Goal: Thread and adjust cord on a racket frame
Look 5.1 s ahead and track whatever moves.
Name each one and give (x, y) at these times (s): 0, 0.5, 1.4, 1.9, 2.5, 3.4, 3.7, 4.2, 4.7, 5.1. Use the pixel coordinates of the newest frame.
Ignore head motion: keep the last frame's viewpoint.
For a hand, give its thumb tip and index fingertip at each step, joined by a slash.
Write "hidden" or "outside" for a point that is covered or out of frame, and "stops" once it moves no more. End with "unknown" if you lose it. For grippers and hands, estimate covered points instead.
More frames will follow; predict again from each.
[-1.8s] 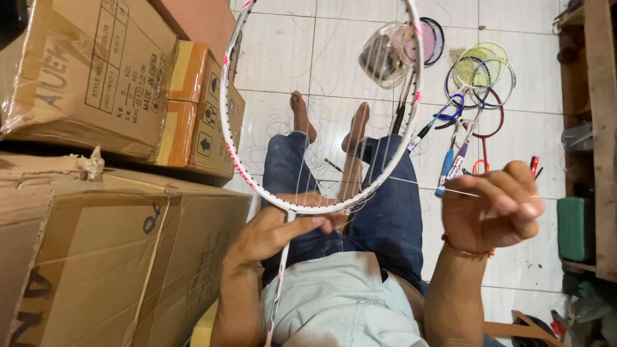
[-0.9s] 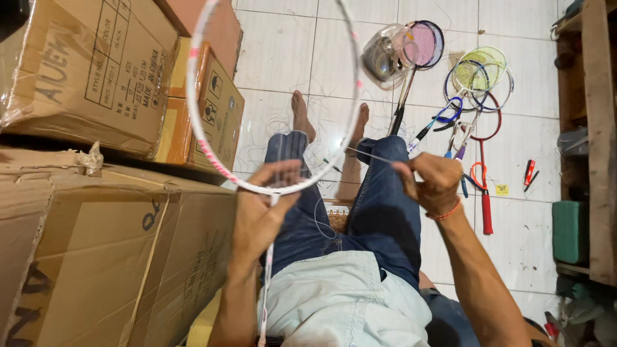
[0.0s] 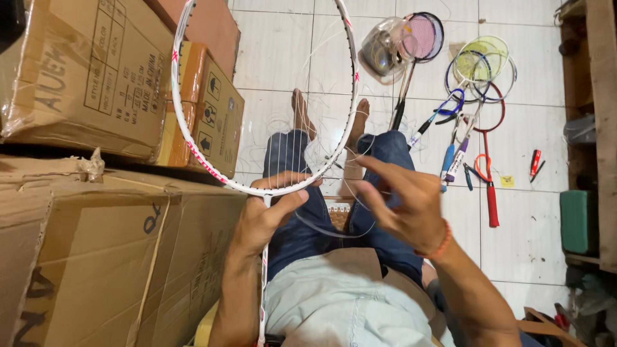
white and pink badminton racket: (267, 197) (262, 194) (234, 200) (240, 196) (112, 223) (229, 188) (263, 193) (297, 222) (304, 223) (297, 216)
thin white racket string: (345, 178) (307, 230) (373, 151) (357, 140) (324, 135) (313, 195) (349, 168) (377, 120) (367, 121) (354, 175)
left hand: (307, 202)/(316, 186) (294, 197)/(317, 184) (269, 194)/(287, 188) (274, 192)/(290, 182) (157, 210)/(178, 192) (272, 181)/(292, 167) (298, 194)/(316, 186) (327, 223)/(342, 221) (336, 220)/(350, 216) (332, 205)/(342, 210)
right hand: (360, 182)/(359, 164) (316, 225)/(323, 231) (396, 122)/(393, 108) (356, 144)/(366, 159) (401, 127)/(398, 120) (320, 195)/(333, 217) (344, 174)/(338, 178) (407, 68)/(405, 69) (392, 61)/(394, 73) (355, 185)/(362, 194)

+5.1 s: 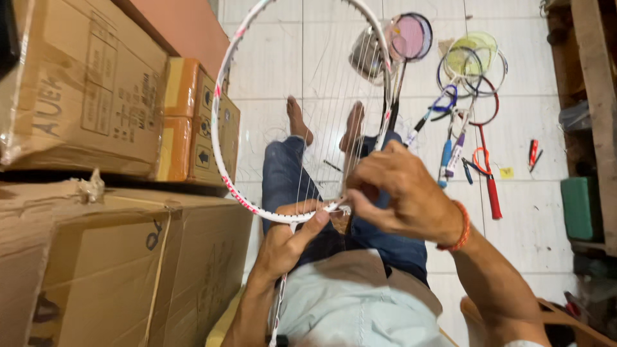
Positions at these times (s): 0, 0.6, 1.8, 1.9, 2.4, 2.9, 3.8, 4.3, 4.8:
white and pink badminton racket: (293, 223) (297, 224) (307, 227) (307, 228) (300, 222) (306, 239) (286, 246) (231, 179) (21, 169)
thin white racket string: (345, 178) (373, 144) (367, 120) (358, 123) (338, 187) (382, 137) (390, 154) (350, 138) (333, 105)
left hand: (327, 210)/(338, 213) (330, 212)/(345, 214) (341, 213)/(350, 212) (341, 214)/(349, 214) (336, 210)/(343, 210) (342, 231)/(355, 235) (322, 250)/(336, 251) (266, 171)/(282, 167) outside
right hand: (347, 188)/(354, 197) (432, 90)/(416, 93) (406, 43)/(396, 36) (385, 40)/(377, 35) (336, 178)/(344, 186) (418, 11)/(388, 4) (450, 63)/(456, 80) (379, 159)/(391, 187) (484, 156)/(480, 171)

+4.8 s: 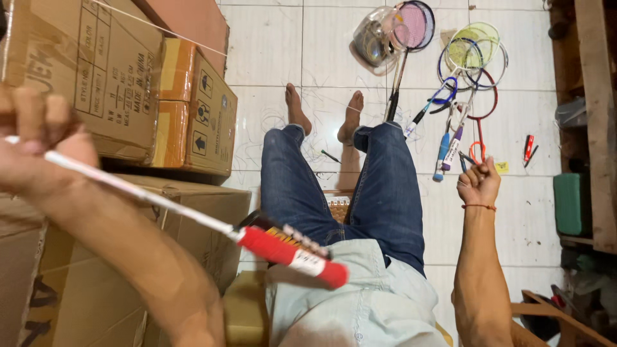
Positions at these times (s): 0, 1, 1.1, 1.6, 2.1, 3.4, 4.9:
white and pink badminton racket: (24, 145) hidden hidden (304, 200) (321, 203) (305, 191) (305, 191)
thin white racket string: (337, 96) (333, 162) (344, 164) (361, 215) (326, 235) (323, 161) (379, 129)
left hand: outside (432, 41)/(427, 20) outside/(398, 3) (325, 201)/(338, 214) (198, 170)/(185, 165) (323, 164)/(331, 133) (363, 128)/(366, 113)
right hand: (487, 153)/(482, 169) (355, 169)/(334, 144) (355, 162)/(339, 142) (375, 211)/(374, 215) (400, 211)/(395, 210) (334, 178)/(333, 151) (392, 116)/(398, 108)

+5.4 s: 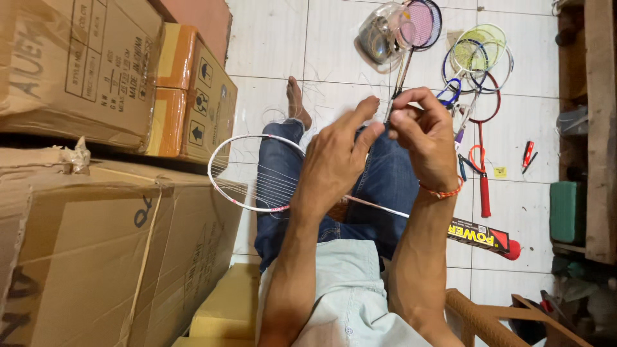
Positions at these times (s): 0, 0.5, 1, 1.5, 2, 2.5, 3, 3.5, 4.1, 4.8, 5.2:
thin white racket string: (384, 128) (386, 130) (381, 131) (373, 122) (340, 105) (379, 131) (387, 173) (378, 164) (376, 122) (373, 125) (370, 135)
left hand: (364, 119)/(360, 94) (363, 121)/(359, 96) (350, 118)/(348, 93) (284, 101)/(277, 68) (208, 100)/(235, 97) (373, 131)/(369, 101) (250, 100)/(236, 78) (375, 150)/(385, 118) (372, 118)/(374, 105) (370, 122)/(366, 105) (365, 126)/(364, 128)
right hand: (401, 112)/(407, 105) (402, 116)/(407, 107) (400, 122)/(404, 108) (463, 108)/(468, 92) (442, 110)/(443, 95) (404, 123)/(404, 108) (423, 106)/(421, 92) (445, 102)/(441, 84) (386, 112)/(379, 102) (393, 112)/(384, 109) (379, 125)/(373, 115)

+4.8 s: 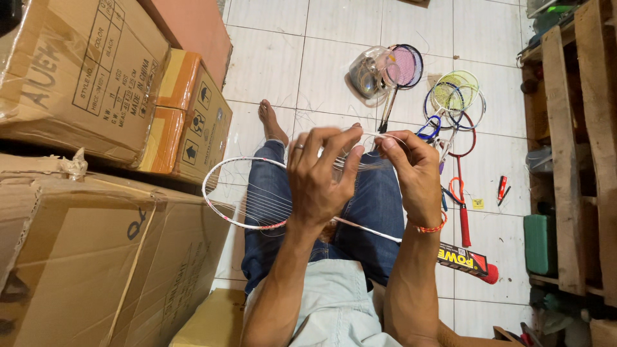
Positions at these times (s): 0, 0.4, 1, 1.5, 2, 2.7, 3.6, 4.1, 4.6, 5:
thin white racket string: (366, 149) (364, 158) (364, 160) (363, 159) (349, 165) (354, 173) (354, 178) (363, 180) (365, 165) (354, 175)
left hand: (365, 146)/(362, 132) (360, 150)/(358, 152) (349, 149)/(358, 159) (334, 149)/(345, 164) (360, 164)/(358, 174) (352, 158)/(349, 173) (352, 158)/(349, 166) (355, 163)/(353, 170) (341, 154)/(340, 161) (344, 159)/(347, 161)
right hand: (384, 139)/(376, 137) (372, 150)/(367, 141) (387, 150)/(390, 143) (393, 151)/(396, 142) (370, 158)/(374, 148) (373, 161)/(377, 151) (373, 160)/(374, 151) (378, 154)/(386, 145) (396, 149)/(402, 142) (369, 155)/(374, 149)

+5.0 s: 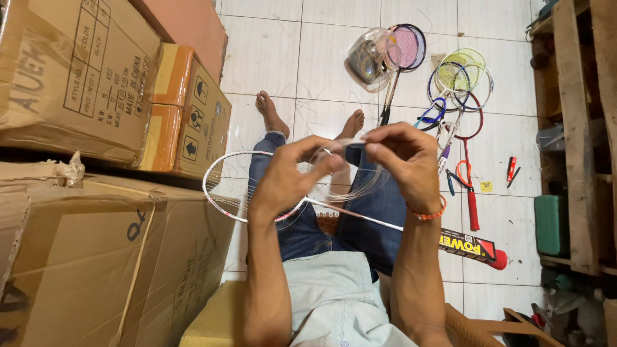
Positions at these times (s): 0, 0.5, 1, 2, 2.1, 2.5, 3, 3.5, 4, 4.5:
thin white racket string: (350, 170) (363, 146) (363, 153) (371, 165) (371, 142) (371, 163) (364, 149) (371, 151) (367, 158) (367, 151)
left hand: (338, 154)/(342, 155) (331, 146)/(340, 143) (355, 148)/(355, 119) (354, 138)/(355, 116) (329, 130)/(320, 106) (339, 135)/(326, 93) (328, 130)/(329, 107) (352, 139)/(361, 106) (340, 133)/(333, 96) (333, 126)/(321, 104)
right hand: (365, 148)/(371, 141) (390, 143)/(396, 136) (379, 141)/(385, 130) (388, 136)/(394, 128) (408, 131)/(415, 123) (395, 132)/(400, 123) (401, 128)/(405, 122) (378, 135)/(386, 124) (389, 133)/(399, 120) (409, 127)/(419, 117)

